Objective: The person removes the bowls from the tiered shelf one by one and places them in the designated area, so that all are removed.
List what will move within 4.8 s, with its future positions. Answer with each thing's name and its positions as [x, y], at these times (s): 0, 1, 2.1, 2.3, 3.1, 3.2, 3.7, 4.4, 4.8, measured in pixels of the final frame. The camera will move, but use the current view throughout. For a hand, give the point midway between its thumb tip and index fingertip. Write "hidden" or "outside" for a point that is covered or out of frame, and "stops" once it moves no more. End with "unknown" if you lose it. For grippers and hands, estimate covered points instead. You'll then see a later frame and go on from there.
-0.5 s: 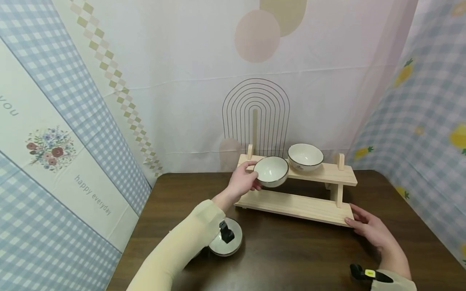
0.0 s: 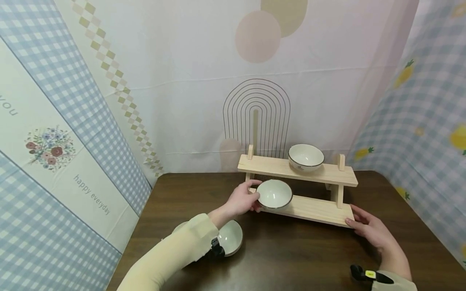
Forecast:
small white bowl with dark rim: [274, 196] [266, 240] [259, 248] stops
left hand: [262, 188] [260, 223] [258, 228] [258, 228] [256, 227] [256, 227] [256, 226] [255, 226] [258, 221]
right hand: [349, 210] [350, 220] stops

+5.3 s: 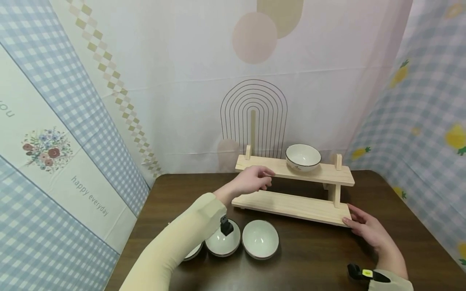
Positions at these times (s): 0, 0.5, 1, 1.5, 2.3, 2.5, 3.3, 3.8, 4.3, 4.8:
larger white bowl with dark rim: [303, 158] [303, 158] [303, 158] [303, 158] [304, 162] [303, 163] [300, 158] [297, 162] [303, 192] [304, 237]
left hand: [274, 177] [276, 156] [287, 149] [291, 153] [292, 158] [291, 158] [288, 154] [286, 159] [292, 183] [298, 220]

